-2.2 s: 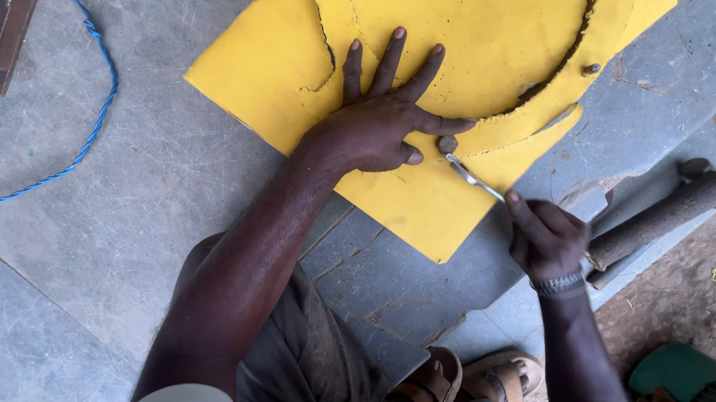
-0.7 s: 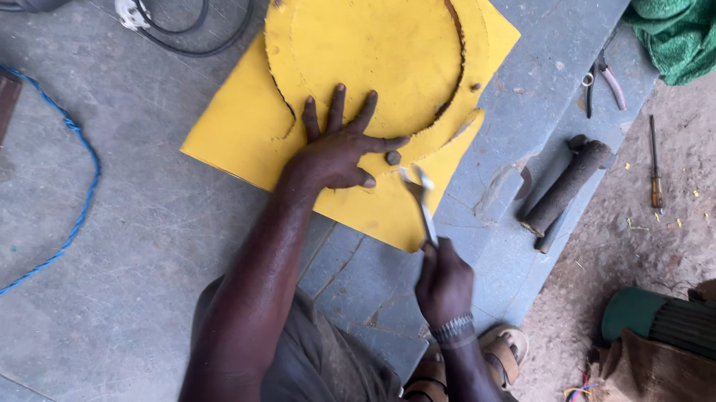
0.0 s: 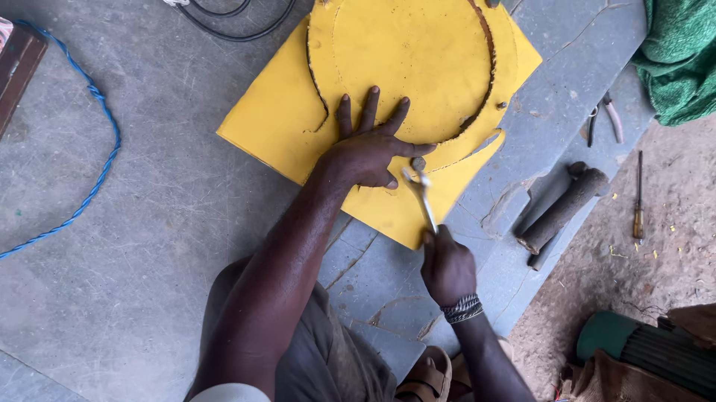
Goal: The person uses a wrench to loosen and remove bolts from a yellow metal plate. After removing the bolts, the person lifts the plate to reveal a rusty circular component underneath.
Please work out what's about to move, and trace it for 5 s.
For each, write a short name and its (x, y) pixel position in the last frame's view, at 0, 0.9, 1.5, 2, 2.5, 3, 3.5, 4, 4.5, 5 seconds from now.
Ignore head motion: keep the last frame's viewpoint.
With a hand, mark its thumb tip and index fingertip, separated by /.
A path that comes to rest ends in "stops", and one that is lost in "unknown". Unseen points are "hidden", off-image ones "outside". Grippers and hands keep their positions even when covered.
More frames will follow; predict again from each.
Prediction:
steel open-ended wrench: (426, 207) (458, 223) (471, 243) (437, 229) (412, 225) (479, 232) (483, 225) (435, 210) (426, 219) (416, 217)
yellow rectangular sheet: (280, 123) (282, 121) (279, 122) (275, 120) (277, 122) (271, 125) (263, 122) stops
left hand: (388, 191)/(430, 150) (387, 189)/(431, 150) (388, 192)/(432, 152) (385, 145)/(395, 145) (376, 191)/(398, 162) (375, 194)/(400, 157) (369, 196)/(397, 156) stops
right hand: (445, 241)/(442, 246) (436, 243)/(435, 247) (441, 256)/(433, 263) (417, 262)/(424, 244) (405, 264)/(433, 230) (464, 251)/(477, 221) (458, 235)/(462, 207) (452, 235)/(445, 209) (442, 242)/(438, 219) (441, 240)/(433, 221)

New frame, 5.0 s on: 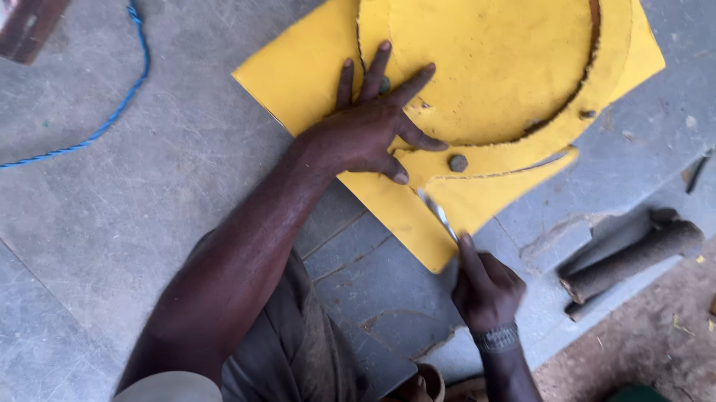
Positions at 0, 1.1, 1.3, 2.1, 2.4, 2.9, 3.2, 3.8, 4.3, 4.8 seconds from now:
steel open-ended wrench: (445, 224) (491, 228) (472, 215) (445, 256) (434, 245) (439, 220) (414, 224) (441, 248) (426, 212) (418, 169)
yellow rectangular sheet: (300, 76) (316, 86) (289, 70) (348, 102) (349, 102) (351, 102) (355, 105) (347, 98) (349, 89) (345, 96)
left hand: (395, 191)/(438, 151) (401, 185)/(457, 110) (426, 161)/(360, 66) (406, 182)/(411, 177) (406, 182)/(413, 180) (384, 179)/(410, 176) (380, 179)/(408, 179) (386, 157)/(389, 151) (365, 116)/(353, 101) (357, 121)/(347, 105)
right hand: (468, 257)/(464, 233) (464, 259)/(469, 236) (447, 250)/(460, 228) (433, 278)/(443, 251) (438, 275)/(440, 241) (465, 264)/(445, 223) (460, 268)/(429, 223) (442, 281)/(454, 254) (411, 246)/(435, 212) (404, 227)/(417, 184)

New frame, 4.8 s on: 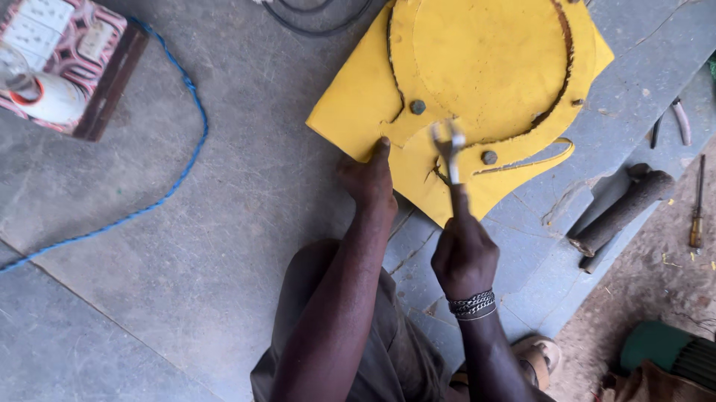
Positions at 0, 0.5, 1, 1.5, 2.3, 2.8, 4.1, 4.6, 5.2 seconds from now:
steel open-ended wrench: (452, 170) (426, 168) (429, 159) (446, 150) (450, 152) (429, 162) (195, 141) (152, 129) (413, 239)
left hand: (386, 140)/(372, 128) (386, 134)/(375, 127) (397, 138)/(384, 133) (397, 141)/(381, 133) (396, 141)/(374, 135) (396, 140)/(378, 132) (369, 128)/(376, 126) (360, 137)/(380, 132) (371, 132)/(360, 128)
right hand: (447, 220)/(455, 182) (444, 221)/(449, 184) (445, 211)/(448, 184) (444, 215)/(466, 173) (439, 213)/(453, 173) (441, 221)/(453, 179) (449, 170)/(431, 130) (458, 153)/(413, 117) (470, 256)/(470, 236)

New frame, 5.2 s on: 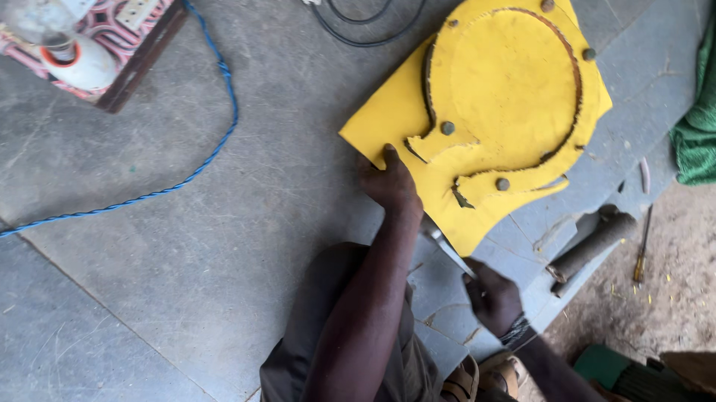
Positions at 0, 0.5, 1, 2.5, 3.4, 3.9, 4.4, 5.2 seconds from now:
steel open-ended wrench: (454, 256) (478, 231) (493, 196) (481, 304) stops
yellow rectangular sheet: (389, 128) (380, 131) (376, 135) (387, 115) (380, 133) (375, 136) (373, 134) (371, 140)
left hand: (391, 146)/(379, 140) (404, 158)/(382, 147) (412, 170)/(386, 155) (414, 164)/(404, 152) (383, 154)/(371, 153) (415, 172)/(398, 158) (411, 168)/(395, 155) (411, 165)/(397, 156)
right hand: (467, 273)/(468, 255) (464, 255)/(469, 239) (452, 231)/(471, 197) (429, 211)/(443, 162) (421, 216)/(447, 166) (427, 228)/(443, 194) (415, 221)/(422, 183) (420, 221)/(419, 176)

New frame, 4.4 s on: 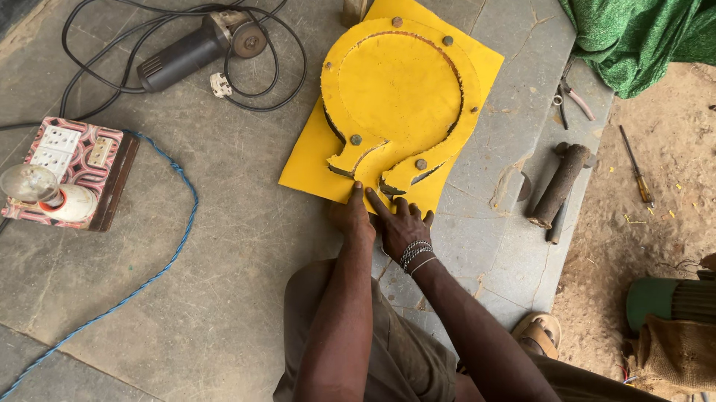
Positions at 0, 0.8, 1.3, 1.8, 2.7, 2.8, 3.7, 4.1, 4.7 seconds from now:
yellow rectangular sheet: (315, 170) (318, 175) (315, 172) (310, 171) (304, 167) (295, 162) (386, 128) (411, 46) (462, 38)
left hand: (359, 184)/(345, 179) (358, 181)/(347, 180) (352, 180)/(345, 181) (344, 177)/(344, 176) (337, 179)/(328, 178) (330, 179)/(319, 176) (358, 83)/(318, 40) outside outside
right hand: (379, 226)/(370, 191) (385, 224)/(368, 187) (380, 217)/(369, 188) (375, 228)/(362, 186) (388, 243)/(393, 203) (398, 234)/(423, 199) (465, 159)/(464, 141) (493, 114)/(507, 107) (463, 110)/(484, 86)

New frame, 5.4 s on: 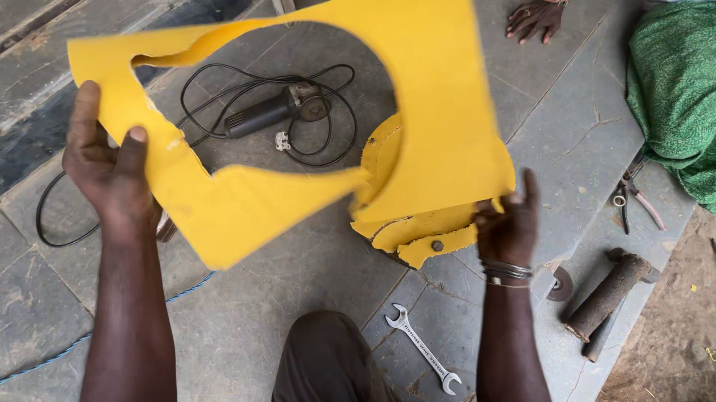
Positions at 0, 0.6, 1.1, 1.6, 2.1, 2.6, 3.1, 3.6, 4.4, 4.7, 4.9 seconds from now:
yellow rectangular sheet: (296, 184) (281, 102) (310, 158) stops
yellow round cutout with tab: (385, 165) (385, 165) (385, 165) (385, 165) (352, 148) (389, 157) (379, 154) (401, 156) (425, 150) (383, 149) (343, 142)
left hand: (144, 120)/(91, 81) (337, 130)/(337, 108) (375, 219)/(350, 191) (384, 231)/(375, 221) (382, 227)/(377, 221) (385, 229)/(371, 204) (388, 229)/(380, 180) (387, 230)/(385, 191) stops
right hand: (511, 198)/(527, 173) (444, 250)/(446, 220) (445, 255)/(453, 237) (385, 255)/(391, 245) (399, 249)/(403, 248) (428, 212)/(432, 220) (437, 227)/(445, 233) (465, 203)/(469, 210) (520, 118)/(520, 129) (463, 185)/(466, 185) (401, 255)/(414, 219)

